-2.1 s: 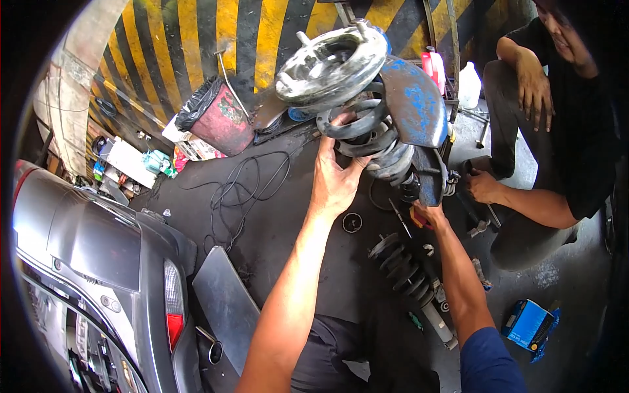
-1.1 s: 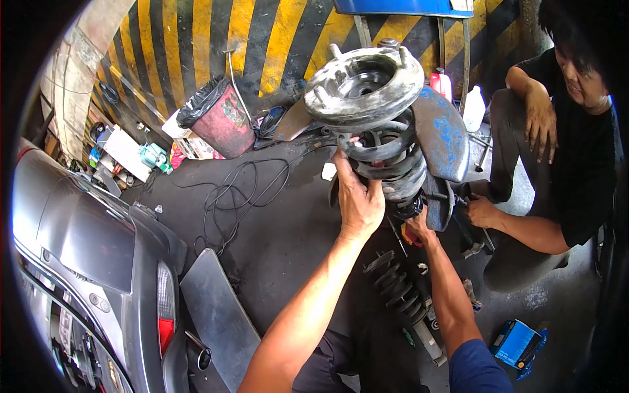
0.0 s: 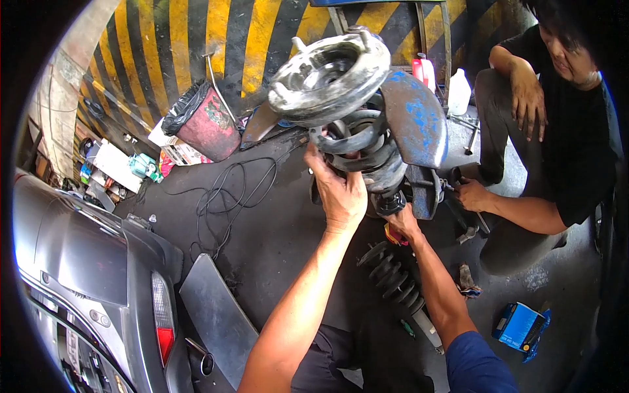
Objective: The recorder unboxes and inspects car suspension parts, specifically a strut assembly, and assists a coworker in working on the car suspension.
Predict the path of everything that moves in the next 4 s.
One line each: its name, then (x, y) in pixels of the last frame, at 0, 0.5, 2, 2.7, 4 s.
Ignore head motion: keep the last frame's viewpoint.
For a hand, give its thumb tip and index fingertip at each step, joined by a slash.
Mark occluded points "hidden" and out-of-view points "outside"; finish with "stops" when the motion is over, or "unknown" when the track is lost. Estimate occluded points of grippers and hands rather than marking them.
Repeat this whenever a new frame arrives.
strut assembly with coil spring: (356, 136) (343, 138) (345, 142) (355, 144) (352, 143)
red and yellow cloth: (394, 234) (394, 235) (396, 227) (400, 226) (404, 224)
left hand: (359, 148)/(328, 131) (361, 150)/(325, 130) (348, 154)/(313, 137) (356, 152)/(318, 137) (354, 152)/(322, 134)
right hand: (383, 211)/(384, 201) (381, 213)/(386, 194) (390, 209)/(394, 213) (394, 210)/(399, 213) (400, 202)/(400, 203)

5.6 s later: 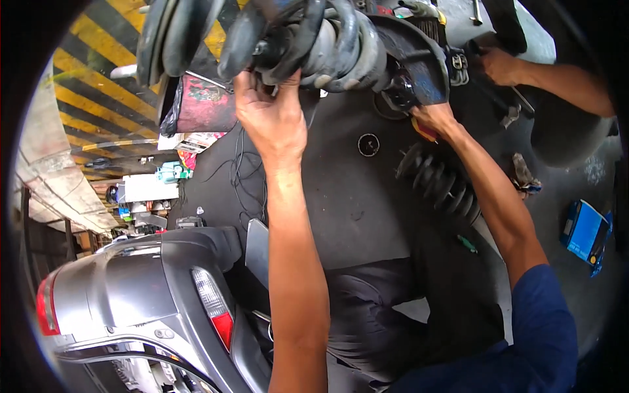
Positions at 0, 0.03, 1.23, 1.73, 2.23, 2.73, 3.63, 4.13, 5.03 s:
left hand: (295, 63)/(262, 39) (297, 62)/(264, 39) (303, 73)/(277, 38) (262, 49)/(264, 35) (251, 41)/(263, 24) (252, 46)/(259, 29) (245, 45)/(256, 32) (258, 42)/(260, 25) (268, 47)/(265, 28)
right hand: (411, 106)/(412, 88) (412, 106)/(413, 88) (411, 111)/(411, 92) (404, 108)/(409, 96) (411, 110)/(414, 96) (410, 109)/(414, 96) (412, 107)/(416, 97) (412, 108)/(417, 97) (385, 105)/(392, 91)

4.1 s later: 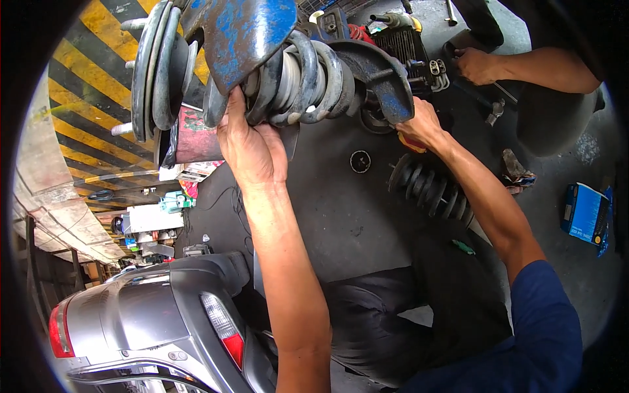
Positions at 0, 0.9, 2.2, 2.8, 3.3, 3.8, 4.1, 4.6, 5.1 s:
strut assembly with coil spring: (270, 84) (273, 81) (315, 74) (299, 59) (298, 63) (306, 56) (303, 55) (306, 56) (296, 69)
red and yellow cloth: (411, 142) (396, 140) (391, 142) (402, 145) (420, 162) (446, 162) (393, 142) (377, 138) (375, 146)
left hand: (231, 84)/(233, 64) (241, 87)/(237, 67) (311, 108)/(335, 105) (317, 100)/(327, 93) (316, 101)/(327, 95) (314, 95)/(325, 90) (312, 97)/(323, 90) (315, 90)/(328, 82) (311, 96)/(323, 85)
right hand: (393, 118)/(397, 106) (366, 119)/(373, 104) (367, 111)/(368, 98) (371, 116)/(367, 97) (397, 124)/(402, 111) (477, 126)/(454, 123) (420, 87)/(392, 89) (370, 94)/(369, 91) (378, 123)/(379, 106)

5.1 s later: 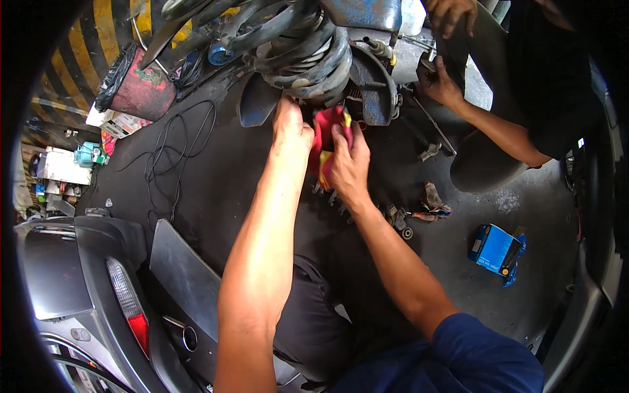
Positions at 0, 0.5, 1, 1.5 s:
strut assembly with coil spring: (293, 47) (286, 46) (277, 47) (267, 33)
red and yellow cloth: (330, 140) (332, 144) (349, 139) (363, 131)
left hand: (290, 76)/(303, 72) (291, 81)/(304, 77) (295, 84)/(305, 84) (297, 79)/(310, 73)
right hand: (344, 120)/(347, 108) (321, 126)/(336, 104) (334, 128)/(347, 109) (337, 120)/(346, 108)

